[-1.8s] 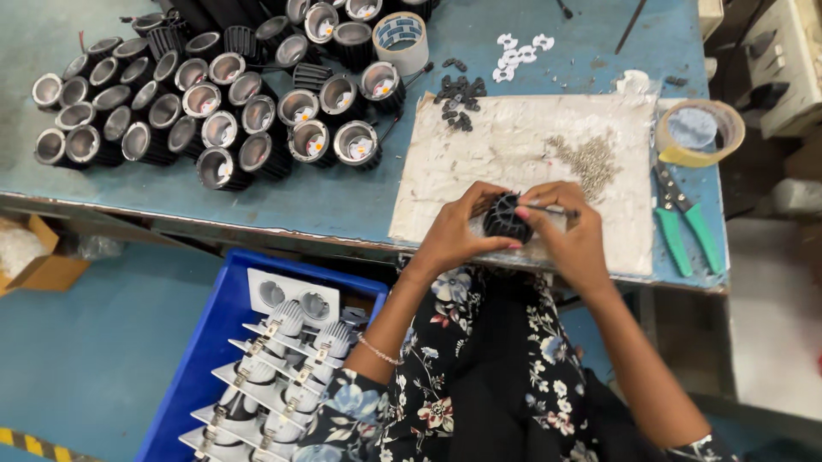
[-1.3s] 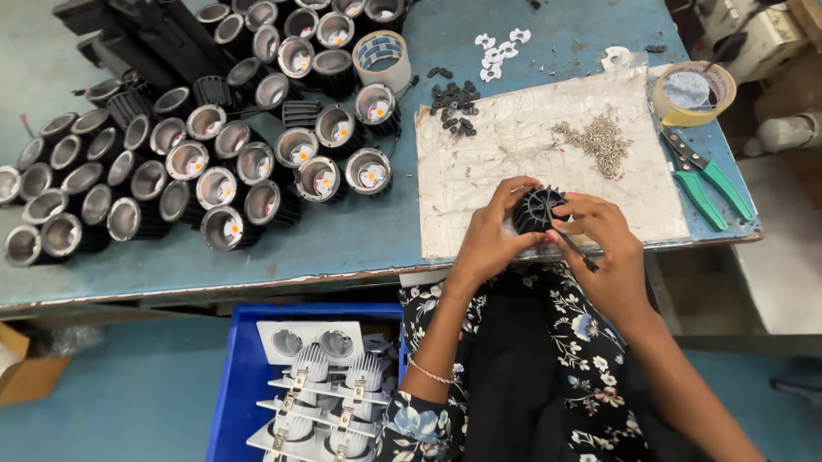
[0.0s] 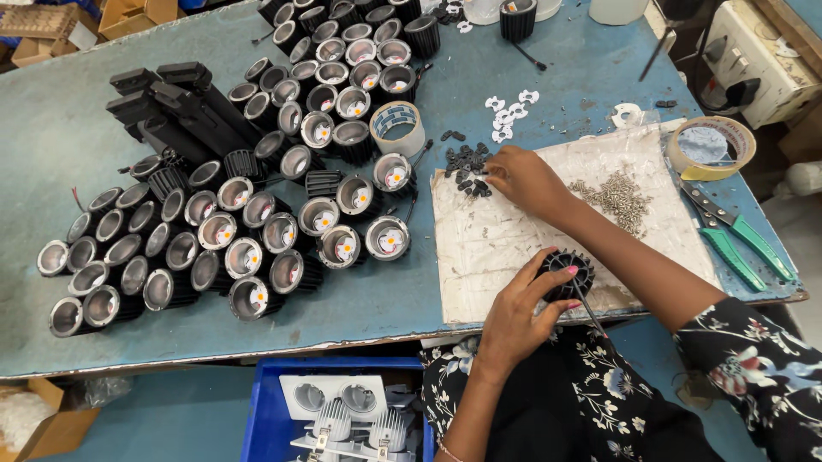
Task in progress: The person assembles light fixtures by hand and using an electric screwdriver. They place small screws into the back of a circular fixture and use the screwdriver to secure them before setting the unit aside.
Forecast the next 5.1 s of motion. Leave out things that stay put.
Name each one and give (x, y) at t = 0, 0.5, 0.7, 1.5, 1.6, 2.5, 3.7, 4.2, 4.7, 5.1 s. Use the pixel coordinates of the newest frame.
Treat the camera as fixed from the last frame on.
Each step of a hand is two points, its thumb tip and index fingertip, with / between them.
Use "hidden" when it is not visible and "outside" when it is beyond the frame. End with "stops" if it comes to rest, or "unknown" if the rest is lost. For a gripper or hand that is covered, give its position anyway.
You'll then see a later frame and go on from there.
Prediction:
green electric screwdriver: (673, 18) (673, 18) (673, 18) (673, 18) (673, 18) (673, 18) (673, 18) (673, 18) (619, 55) (643, 55)
small black plastic clip: hidden (482, 167) (537, 206) (566, 270) stops
small silver screw: hidden hidden hidden hidden hidden hidden (609, 182) (666, 105) (584, 121) (593, 116)
left hand: (573, 305)/(570, 270) (568, 307)/(569, 278) (566, 308)/(570, 282) (563, 305)/(569, 287) (565, 306)/(567, 287) (563, 277)/(567, 268) stops
right hand: (487, 182)/(487, 170) (483, 171)/(484, 165) (547, 211)/(546, 204) (584, 286)/(580, 271) (585, 289)/(580, 274) (588, 286)/(580, 273) (611, 178)/(616, 175) (680, 102)/(679, 100) (584, 127)/(589, 121) (593, 119)/(604, 116)

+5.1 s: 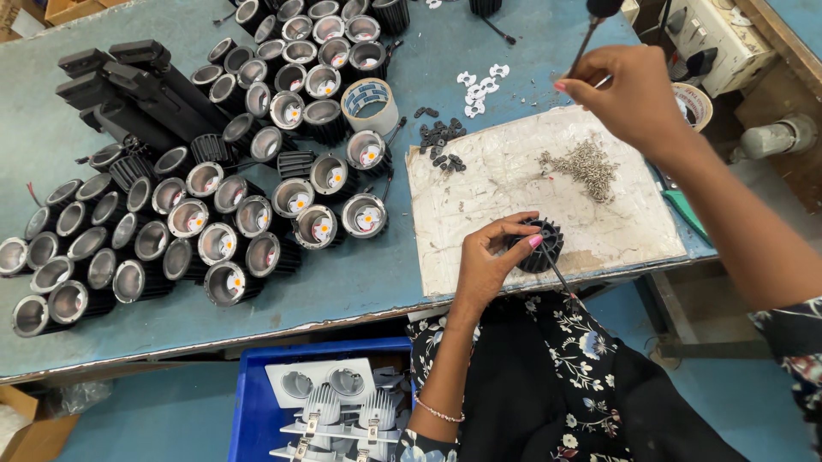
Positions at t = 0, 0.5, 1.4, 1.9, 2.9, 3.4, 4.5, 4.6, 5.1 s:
green electric screwdriver: (600, 13) (667, 21) (700, 20) (681, 73) (594, 135) (588, 130) (593, 118) (592, 116) (633, 91)
small silver screw: (559, 85) (600, 87) (632, 105) (584, 183) (523, 232) (521, 231) hidden hidden hidden
left hand: (536, 241)/(536, 233) (536, 240)/(536, 231) (536, 242)/(537, 233) (531, 241)/(533, 231) (529, 239)/(531, 227) (544, 265)/(533, 226) stops
right hand: (559, 87)/(570, 84) (604, 89)/(618, 93) (703, 57)/(714, 4) (788, 21)/(698, 51) (700, 131)/(610, 131) (691, 123)/(602, 124) (702, 102)/(609, 123) (700, 99)/(611, 121) (739, 16)/(651, 77)

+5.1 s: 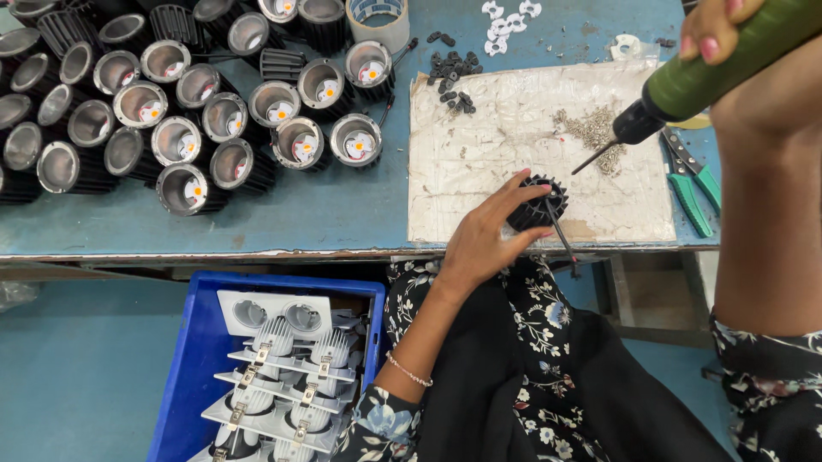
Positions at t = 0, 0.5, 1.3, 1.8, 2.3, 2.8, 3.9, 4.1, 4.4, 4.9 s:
black finned light fixture: (537, 205) (539, 206) (539, 206) (539, 206) (539, 206) (539, 206) (548, 215) (550, 218) (558, 224) (557, 222)
green electric screwdriver: (719, 58) (774, 83) (782, 115) (784, 124) (775, 134) (789, 136) (815, 129) (808, 128) (789, 124) (773, 108)
small silver screw: hidden (565, 119) (583, 74) (561, 208) (562, 223) (568, 229) (605, 233) (607, 234) (603, 223) (591, 208)
left hand: (548, 232)/(546, 183) (568, 112)/(560, 108) (576, 70)/(576, 72) (556, 210)/(554, 176) (560, 230)/(561, 193) (566, 230)/(562, 204) (570, 248)/(538, 159) (564, 247)/(548, 159) (572, 250)/(562, 201) (570, 248)/(565, 211)
right hand: outside/(726, 52) outside/(788, 42) outside/(804, 69) outside/(812, 89) outside/(786, 135) outside/(807, 140) outside outside outside outside/(781, 116)

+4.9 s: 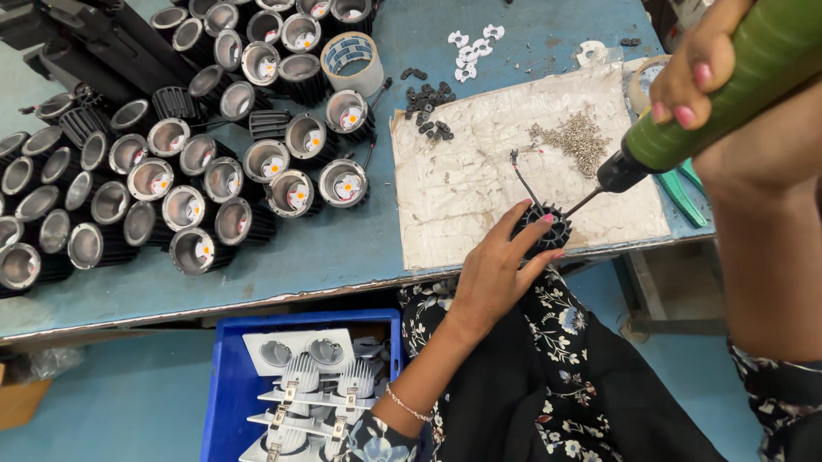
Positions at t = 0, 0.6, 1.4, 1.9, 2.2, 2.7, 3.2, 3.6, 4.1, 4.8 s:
green electric screwdriver: (713, 96) (692, 86) (671, 84) (650, 70) (642, 70) (660, 82) (670, 95) (647, 95) stops
left hand: (559, 255)/(547, 219) (559, 259)/(548, 219) (559, 259)/(546, 218) (567, 257)/(546, 222) (565, 254)/(544, 222) (562, 252)/(541, 223) (560, 252)/(537, 217) (562, 252)/(515, 208) (560, 252)/(511, 206) (559, 250)/(507, 208)
right hand: outside/(728, 100) outside/(681, 93) (803, 38)/(653, 68) (596, 37)/(640, 45) (593, 35)/(637, 32) (601, 64)/(646, 50) (650, 31)/(662, 70) (620, 32)/(630, 57) (587, 73)/(622, 58) (622, 34)/(623, 63)

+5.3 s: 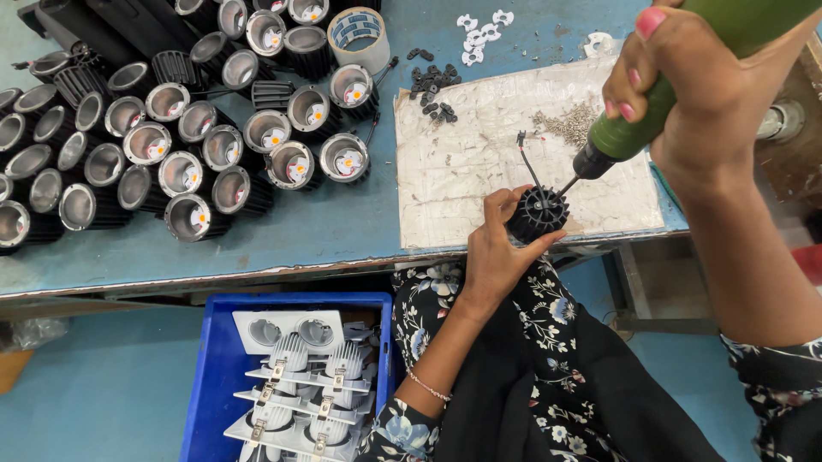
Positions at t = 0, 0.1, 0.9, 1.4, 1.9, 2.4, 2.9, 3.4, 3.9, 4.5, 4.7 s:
green electric screwdriver: (681, 74) (680, 76) (701, 77) (680, 75) (682, 70) (664, 71) (657, 73) (654, 85) (631, 72) (652, 63) (646, 67)
left hand: (562, 234)/(512, 195) (562, 235)/(513, 195) (561, 245)/(545, 190) (564, 242)/(544, 187) (562, 240)/(540, 187) (561, 240)/(543, 189) (563, 240)/(544, 188) (565, 242)/(544, 184) stops
right hand: (658, 25)/(659, 41) (658, 25)/(659, 49) (682, 71)/(685, 34) (638, 77)/(654, 46) (658, 43)/(672, 27) (639, 53)/(657, 31) (631, 49)/(650, 30) (616, 88)/(681, 39) (597, 62)/(653, 11) (624, 56)/(660, 24) (712, 59)/(652, 34)

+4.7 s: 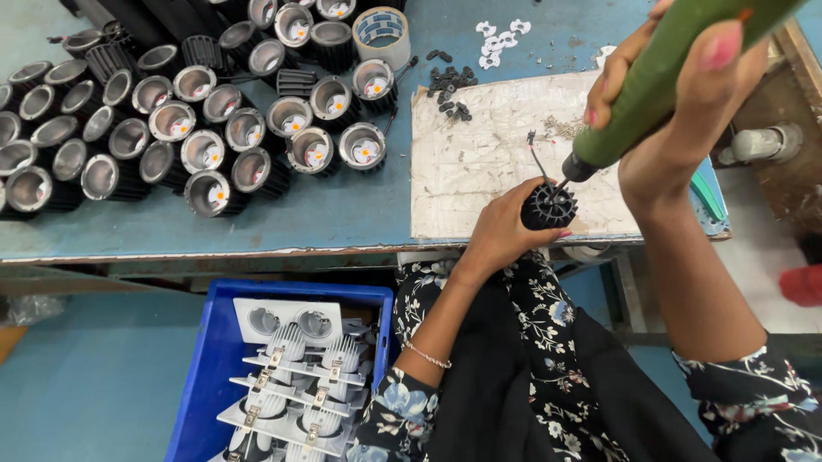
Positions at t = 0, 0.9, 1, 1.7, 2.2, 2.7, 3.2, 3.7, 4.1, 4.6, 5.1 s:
black finned light fixture: (548, 207) (565, 218) (569, 216) (543, 203) stops
green electric screwdriver: (655, 74) (710, 20) (712, 20) (704, 78) (685, 84) (681, 83) (679, 84) (676, 83) (670, 83) (661, 97) (661, 88)
left hand: (567, 235)/(548, 185) (567, 245)/(576, 219) (568, 241)/(581, 209) (562, 231)/(539, 177) stops
right hand: (714, 68)/(661, 47) outside outside (810, 35)/(706, 58) (798, 53)/(696, 68) (773, 14)/(700, 39) (759, 36)/(697, 53) (771, 54)/(711, 72) (751, 26)/(701, 86) (705, 36)/(682, 105) (679, 43)/(668, 102)

